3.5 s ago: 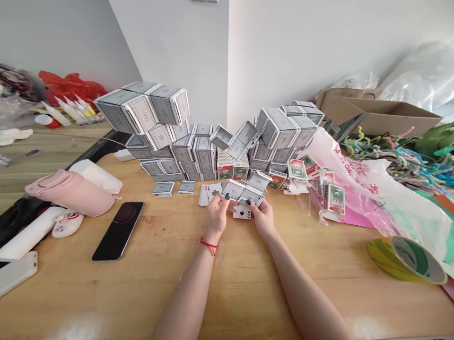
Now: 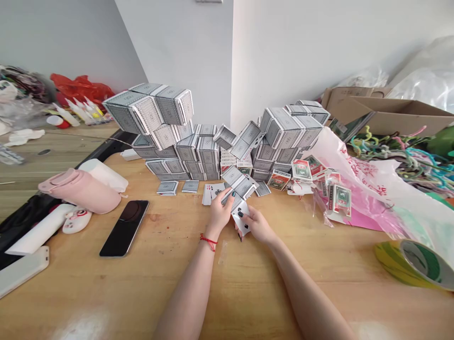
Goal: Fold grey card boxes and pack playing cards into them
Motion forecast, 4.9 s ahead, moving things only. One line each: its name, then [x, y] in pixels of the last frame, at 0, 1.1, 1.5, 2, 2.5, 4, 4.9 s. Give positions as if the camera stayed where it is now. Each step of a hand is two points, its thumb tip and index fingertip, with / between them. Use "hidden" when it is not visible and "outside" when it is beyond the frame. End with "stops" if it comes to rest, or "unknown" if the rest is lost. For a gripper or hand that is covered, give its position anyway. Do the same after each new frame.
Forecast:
interlocked grey folded-card assembly: [238, 185] [241, 188] [238, 185] [242, 188] [245, 187] [242, 194] [241, 194]
low spades playing card: [242, 217] [243, 219] [241, 214] [243, 213] [260, 202] hidden [256, 205]
left hand: [232, 196]/[232, 188] [233, 195]/[233, 190] [231, 194]/[231, 188] [235, 198]/[236, 191] [238, 200]/[241, 193] [242, 207]/[248, 203] [239, 207]/[245, 208]
right hand: [239, 214]/[241, 216] [240, 217]/[239, 216] [240, 216]/[242, 220] [241, 214]/[241, 220] [260, 200]/[261, 202] unknown

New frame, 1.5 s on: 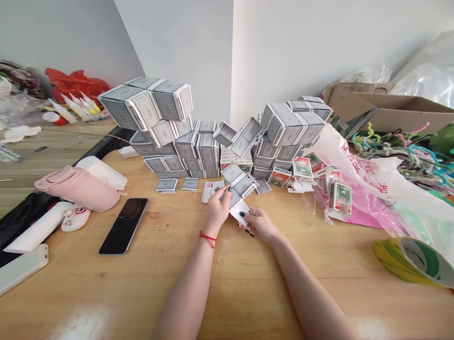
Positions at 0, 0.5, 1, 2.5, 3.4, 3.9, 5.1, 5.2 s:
interlocked grey folded-card assembly: [238, 182] [242, 185] [245, 185] [242, 192] stops
low spades playing card: [241, 212] [243, 211] [260, 200] hidden [256, 203] stops
left hand: [231, 192]/[231, 186] [235, 195]/[236, 189] [238, 198]/[241, 191] [242, 204]/[248, 201] [239, 205]/[245, 206] [246, 207]/[250, 199] stops
right hand: [240, 214]/[242, 218] [241, 212]/[241, 217] [261, 198]/[261, 200] unknown

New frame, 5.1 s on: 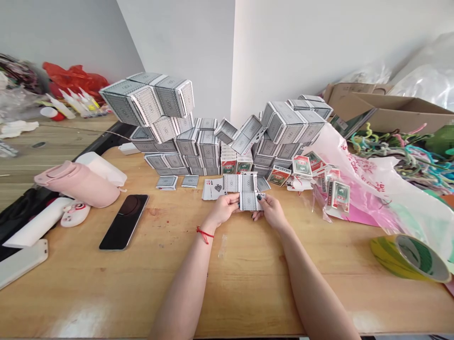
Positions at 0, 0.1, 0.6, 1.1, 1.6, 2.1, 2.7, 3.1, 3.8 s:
interlocked grey folded-card assembly: [244, 189] [243, 189] [239, 188] [240, 188] [235, 186] [227, 181] [236, 184] [231, 188] [229, 191]
low spades playing card: [258, 201] [258, 201] [254, 201] [254, 201] [247, 199] hidden hidden hidden hidden
left hand: [246, 205]/[250, 196] [245, 205]/[250, 196] [243, 198]/[244, 200] [243, 198]/[242, 196] [242, 197]/[240, 197] [241, 193]/[235, 192] [251, 201]/[244, 195] [248, 201]/[246, 199] [247, 206]/[248, 202]
right hand: [258, 197]/[257, 203] [257, 197]/[257, 203] [254, 197]/[254, 201] [252, 198]/[255, 205] [247, 210]/[246, 198] [248, 201]/[244, 197] [244, 204]/[243, 207] [240, 206]/[238, 208] [237, 209]/[236, 224]

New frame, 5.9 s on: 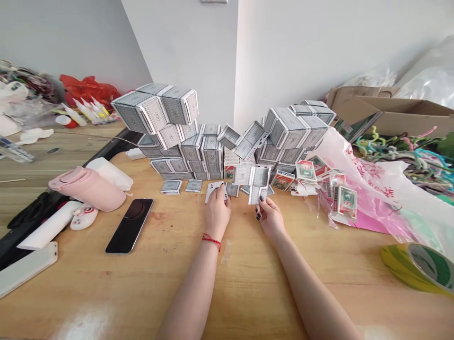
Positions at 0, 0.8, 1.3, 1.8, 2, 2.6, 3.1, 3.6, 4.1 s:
interlocked grey folded-card assembly: [254, 180] [256, 180] [236, 190] [219, 192] [217, 192] [208, 191] [208, 191] [208, 191] [216, 190]
ace of spades playing card: [216, 191] [246, 202] [244, 213] [249, 201] [254, 198] [246, 206] [246, 208] [245, 209] [243, 216]
left hand: [229, 200]/[226, 185] [241, 203]/[245, 201] [242, 201]/[242, 206] [226, 190]/[225, 186] [221, 189]/[218, 183] [211, 189]/[206, 183] [210, 189]/[206, 184] [210, 189]/[206, 182] [221, 189]/[220, 185]
right hand: [260, 199]/[261, 205] [261, 198]/[259, 201] [253, 203]/[253, 209] [254, 204]/[258, 191] [260, 200]/[258, 197] [246, 210]/[244, 205] [245, 211]/[244, 207] [245, 212]/[243, 208] [242, 219]/[240, 214]

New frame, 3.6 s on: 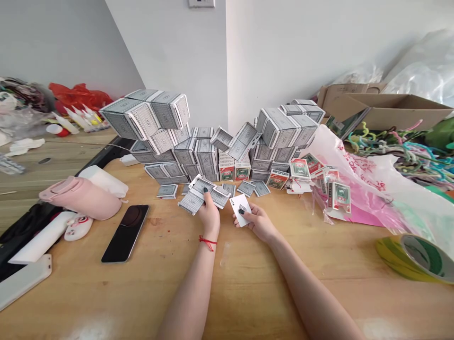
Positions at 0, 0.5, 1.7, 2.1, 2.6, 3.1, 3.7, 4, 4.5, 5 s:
interlocked grey folded-card assembly: [204, 194] [212, 193] [218, 198] [216, 200] [219, 201] [214, 201] [218, 202] [216, 202] [218, 203] [219, 204]
ace of spades playing card: [241, 210] [239, 217] [235, 222] [227, 225] [231, 223] [225, 225] [228, 225] [226, 227] [229, 226] [235, 224]
left hand: [206, 191]/[202, 185] [216, 191]/[216, 187] [220, 192]/[224, 187] [208, 188]/[214, 183] [212, 189]/[221, 184] [205, 188]/[214, 183] [212, 189]/[219, 185] [209, 189]/[215, 185] [212, 189]/[221, 185] [223, 195]/[215, 182]
right hand: [241, 213]/[239, 209] [239, 220]/[237, 216] [237, 226]/[232, 219] [227, 223]/[228, 227] [229, 220]/[231, 225] [226, 226]/[227, 232] [228, 224]/[231, 230] [226, 223]/[226, 233] [228, 224]/[231, 231] [228, 229]/[231, 204]

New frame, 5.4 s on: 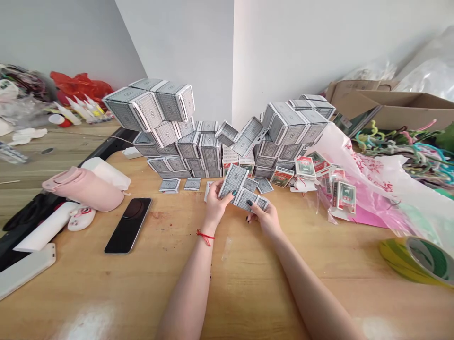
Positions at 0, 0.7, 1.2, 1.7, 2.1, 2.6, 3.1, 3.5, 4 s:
interlocked grey folded-card assembly: [240, 189] [238, 196] [238, 197] stops
left hand: [234, 194]/[226, 182] [237, 200]/[236, 192] [240, 202]/[239, 192] stops
right hand: [251, 203]/[252, 204] [262, 197]/[261, 200] [260, 200]/[261, 204] [262, 199]/[262, 205] [265, 198]/[263, 201] [267, 197]/[266, 201] [264, 198]/[264, 203] [259, 205]/[262, 207] [259, 203]/[262, 207]

